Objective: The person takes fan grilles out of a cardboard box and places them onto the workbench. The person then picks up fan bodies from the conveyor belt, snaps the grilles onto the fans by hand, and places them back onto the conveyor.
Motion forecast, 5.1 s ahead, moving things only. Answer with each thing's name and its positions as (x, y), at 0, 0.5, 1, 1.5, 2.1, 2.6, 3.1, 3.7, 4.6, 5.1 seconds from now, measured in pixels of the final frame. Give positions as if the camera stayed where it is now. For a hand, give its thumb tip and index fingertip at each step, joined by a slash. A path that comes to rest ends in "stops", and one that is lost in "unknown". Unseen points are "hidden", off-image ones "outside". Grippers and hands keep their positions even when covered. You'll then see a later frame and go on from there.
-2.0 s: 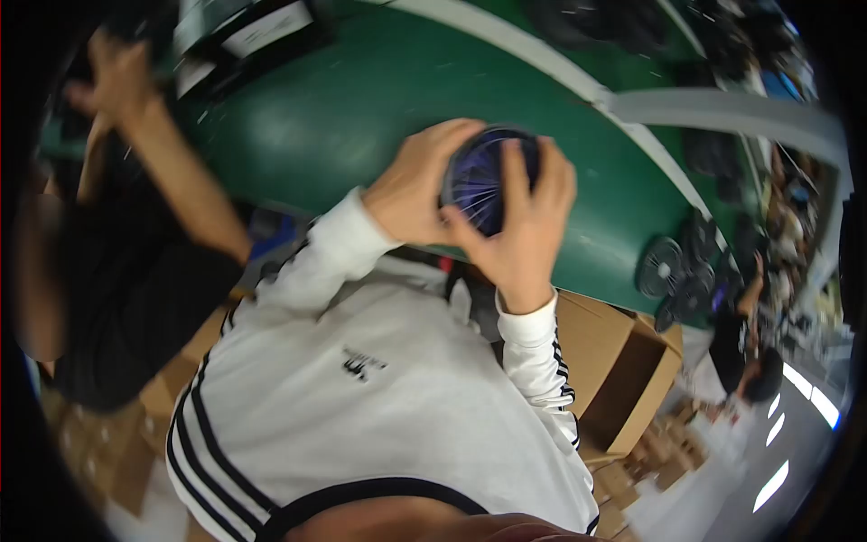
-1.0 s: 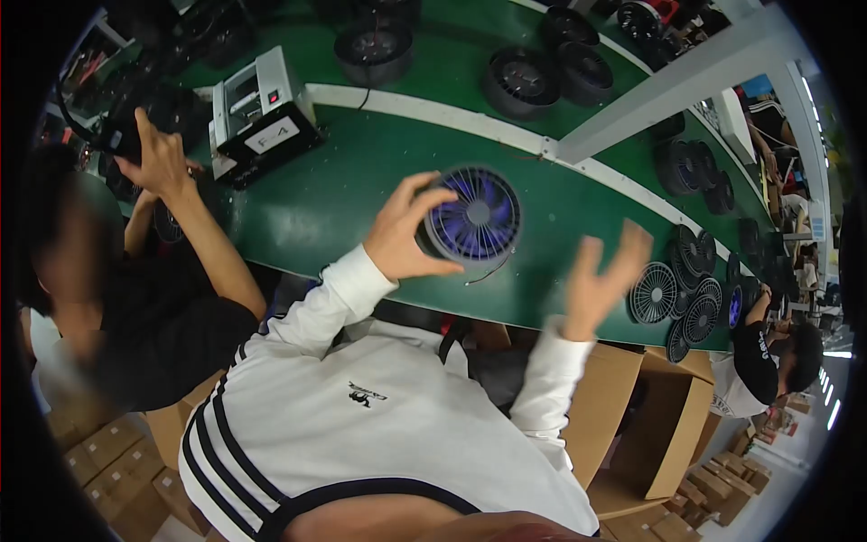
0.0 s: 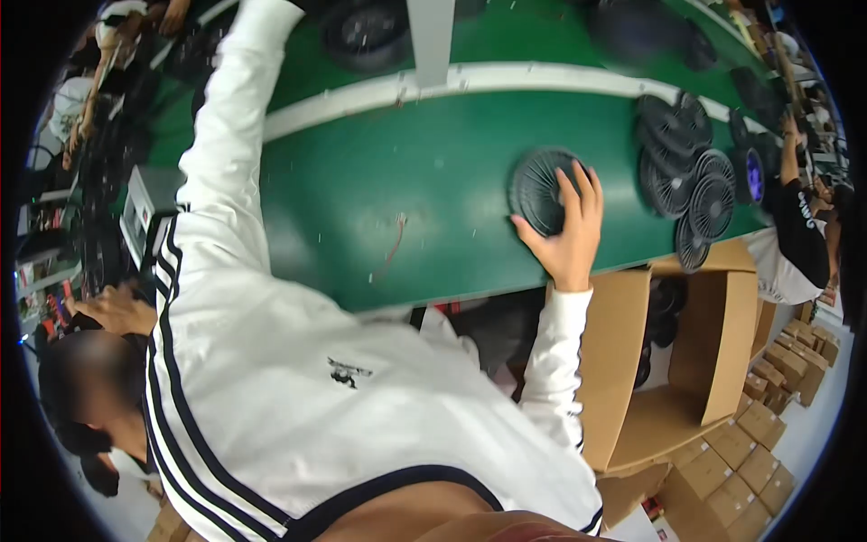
black fan body with purple blades: (277, 131) (346, 171) (337, 185) (314, 194) (300, 206) (323, 13) (343, 6) hidden hidden hidden
round black fan grille: (550, 191) (483, 194) (465, 214) (298, 213) (288, 208) (313, 5) outside hidden hidden hidden
black fan body with purple blades: (367, 31) (367, 31) (367, 31) (367, 31) (367, 31) (367, 31) (459, 21) (292, 144) (321, 228) (330, 227)
round black fan grille: hidden hidden hidden hidden hidden hidden (664, 138) (620, 131) (474, 214) (484, 219)
left hand: outside (262, 194)/(281, 174) (285, 220)/(267, 178) (329, 250)/(247, 192) (320, 247)/(259, 197) (334, 52)/(279, 16) (408, 45)/(429, 22) (232, 175)/(253, 153) (317, 275)/(280, 210) (323, 276)/(300, 251)
right hand: (517, 215)/(561, 175) (476, 225)/(489, 175) (460, 245)/(465, 185) (314, 249)/(279, 185) (294, 247)/(262, 197) (649, 166)/(694, 168) (636, 141)/(685, 121) (592, 136)/(607, 129) (461, 245)/(466, 199) (481, 231)/(490, 193)

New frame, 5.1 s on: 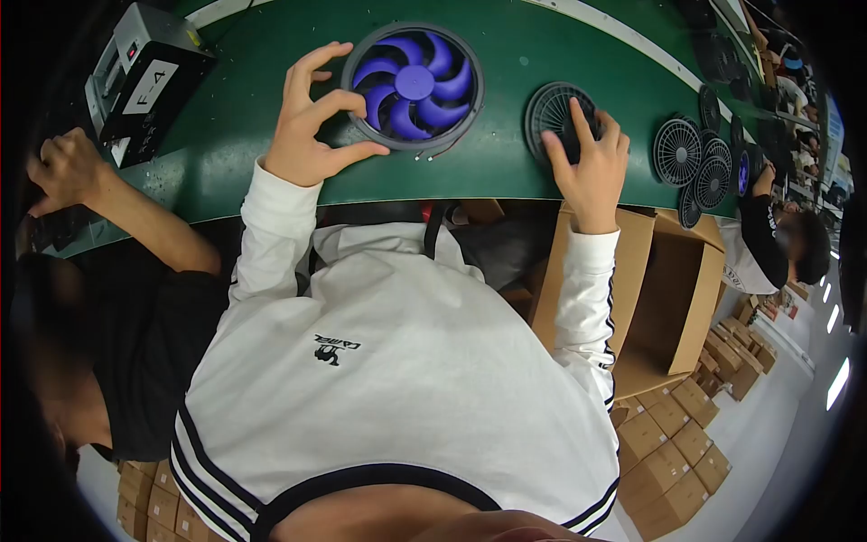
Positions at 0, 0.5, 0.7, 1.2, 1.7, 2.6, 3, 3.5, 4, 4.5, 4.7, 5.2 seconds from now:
black fan body with purple blades: (413, 85) (402, 83) (401, 84) (409, 88) (420, 83) outside outside hidden hidden hidden hidden hidden
round black fan grille: (562, 126) (554, 129) (549, 128) (538, 132) (423, 75) outside outside hidden hidden hidden hidden hidden
black fan body with purple blades: outside outside outside outside outside outside outside outside (411, 68) (413, 89) (417, 95) (432, 88)
round black fan grille: (676, 150) (676, 150) (676, 150) (676, 150) (676, 150) (676, 150) (673, 151) (592, 124) (559, 128) (550, 130) (554, 129) (435, 81)
left hand: (378, 147)/(362, 107) (381, 146)/(358, 54) (387, 149)/(354, 45) (388, 158)/(350, 31) (418, 146)/(363, 32) outside outside outside (324, 55)/(357, 39) (371, 149)/(354, 47) (397, 163)/(375, 39) (429, 153)/(381, 40)
right hand: (556, 137)/(574, 104) (579, 141)/(588, 119) (559, 149)/(569, 111) (531, 170)/(538, 92) (415, 114)/(458, 18) (664, 99)/(707, 102) (662, 131)/(702, 141) (569, 138)/(616, 112) (543, 157)/(569, 108) (532, 164)/(556, 110) (534, 162)/(554, 106) (385, 123)/(439, 42)

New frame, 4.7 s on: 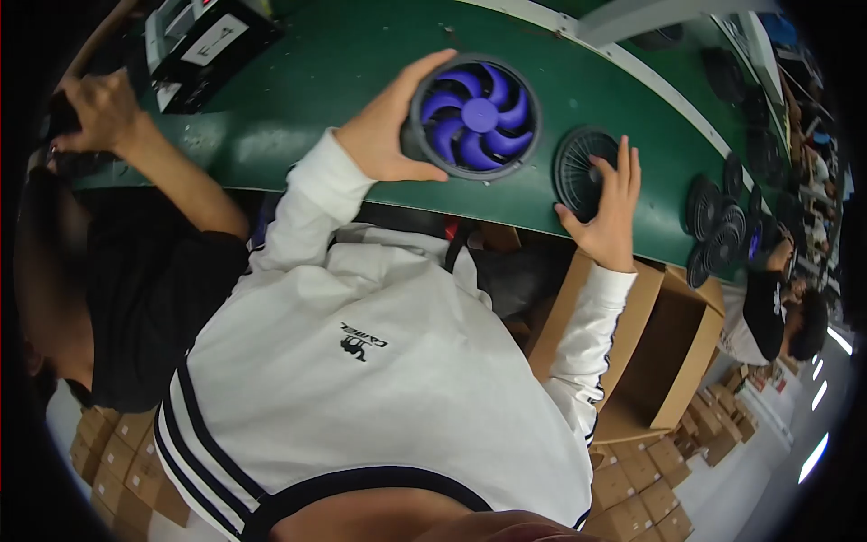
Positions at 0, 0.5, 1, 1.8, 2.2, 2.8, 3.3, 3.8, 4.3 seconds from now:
black fan body with purple blades: (475, 117) (490, 113) (489, 115) outside (717, 65) stops
round black fan grille: (589, 173) (496, 106) (494, 111) outside (723, 64) stops
black fan body with purple blades: outside outside outside outside outside (471, 118) (460, 122) (460, 120) outside
round black fan grille: (703, 207) (703, 207) (703, 207) (703, 204) (601, 163) (595, 168) (467, 119) (467, 116) outside
left hand: (444, 176)/(450, 54) (474, 173)/(454, 57) (478, 158)/(455, 62) outside outside (437, 141)/(416, 53) (435, 182)/(419, 53) (438, 175)/(428, 73) (531, 10)/outside
right hand: (566, 201)/(594, 152) (442, 136)/(508, 72) (441, 134)/(501, 75) (691, 192)/(717, 206) (578, 184)/(613, 152) (566, 191)/(611, 147) (468, 183)/(436, 92) (423, 155)/(446, 78) (704, 183)/(729, 190)

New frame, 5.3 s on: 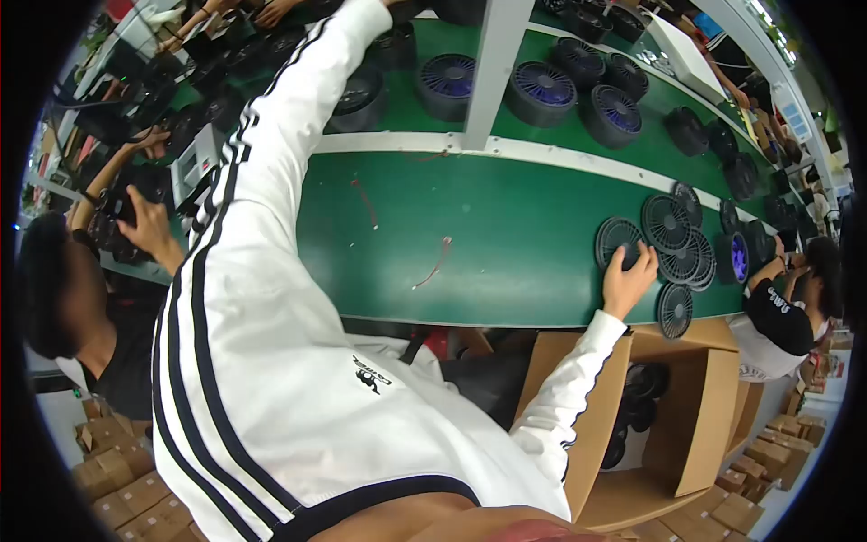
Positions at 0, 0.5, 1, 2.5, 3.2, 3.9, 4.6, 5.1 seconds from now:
black fan body with purple blades: hidden (524, 302) outside hidden hidden hidden hidden hidden
pair of black fan bodies with wires: hidden hidden hidden (353, 96) (369, 102) (367, 109) (520, 303) (605, 538)
black fan body with purple blades: hidden hidden hidden (429, 42) (479, 127) (532, 273) (590, 449) hidden
left hand: outside (516, 261)/(498, 250) outside (353, 88)/(351, 80) (367, 91)/(366, 87) (348, 94)/(343, 83) (522, 286)/(529, 265) (611, 540)/(620, 539)
right hand: (623, 249)/(644, 242) (494, 369)/(507, 366) (468, 417)/(484, 413) (425, 10)/(447, 10) (414, 104)/(426, 92) (517, 330)/(516, 328) (550, 484)/(555, 486) (512, 539)/outside

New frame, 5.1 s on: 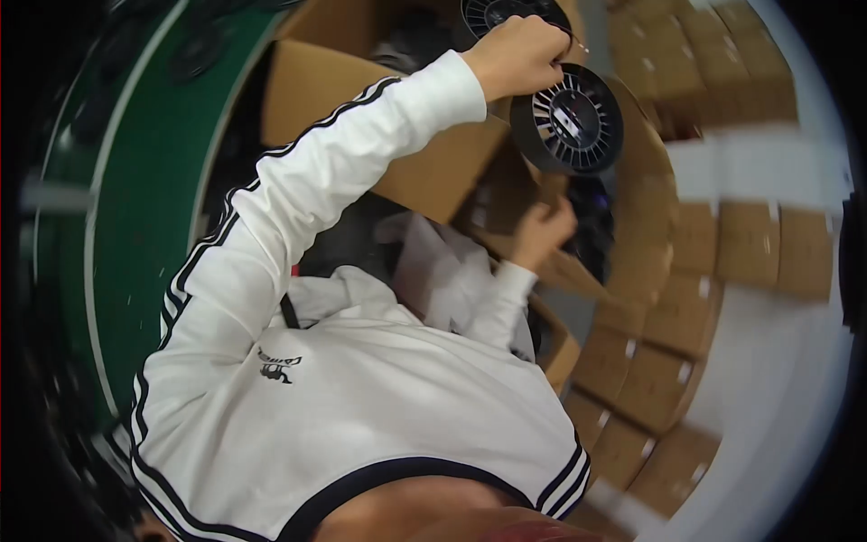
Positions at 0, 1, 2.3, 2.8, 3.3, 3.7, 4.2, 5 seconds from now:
black fan body with purple blades: hidden (42, 285) (133, 337) (101, 387) (59, 293) (69, 318) (84, 342) (109, 378)
round black fan grille: hidden (203, 53) (179, 149) (173, 158) (172, 155) (177, 152) (161, 175) (179, 178)
left hand: (556, 75)/(561, 66) (51, 276)/(40, 278) (170, 354)/(156, 357) (124, 377)/(118, 388) (72, 290)/(68, 297) (91, 317)/(85, 325) (72, 311)/(61, 315) (132, 340)/(130, 325)
right hand: (541, 209)/(560, 202) (175, 82)/(175, 40) (174, 191)/(154, 167) (173, 190)/(152, 167) (174, 189)/(153, 164) (169, 192)/(153, 164) (168, 208)/(139, 163) (194, 213)/(158, 165)

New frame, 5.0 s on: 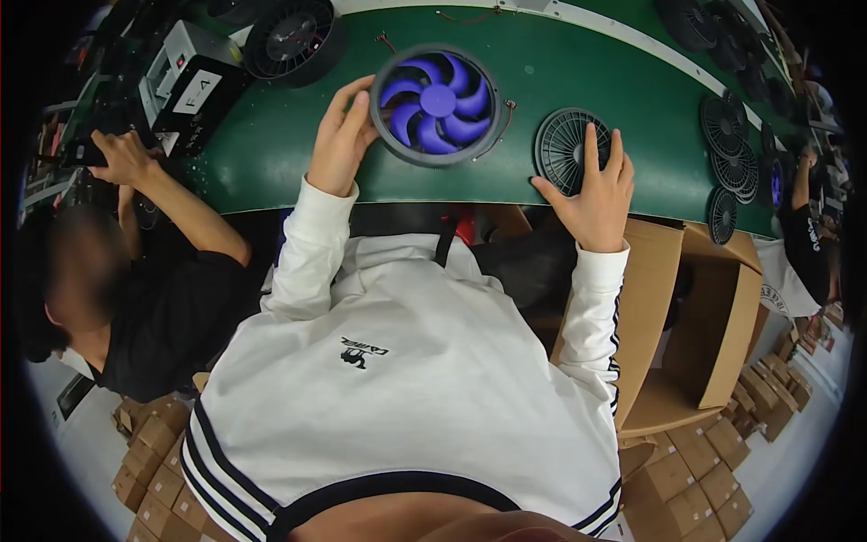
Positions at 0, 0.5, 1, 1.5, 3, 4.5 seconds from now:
round black fan grille: (573, 152) (565, 131) (561, 131) (423, 101) hidden hidden
black fan body with purple blades: hidden hidden hidden hidden (436, 48) (427, 110)
round black fan grille: hidden hidden hidden hidden (559, 148) (430, 102)
left hand: (363, 96)/(375, 80) (432, 172)/(379, 67) (430, 171)/(380, 65) (429, 167)/(384, 67) (344, 49)/(357, 33) (435, 167)/(388, 75)
right hand: (538, 178)/(592, 127) (570, 155)/(606, 121) (543, 159)/(568, 102) (422, 160)/(403, 78) (539, 176)/(569, 126) (444, 156)/(399, 89)

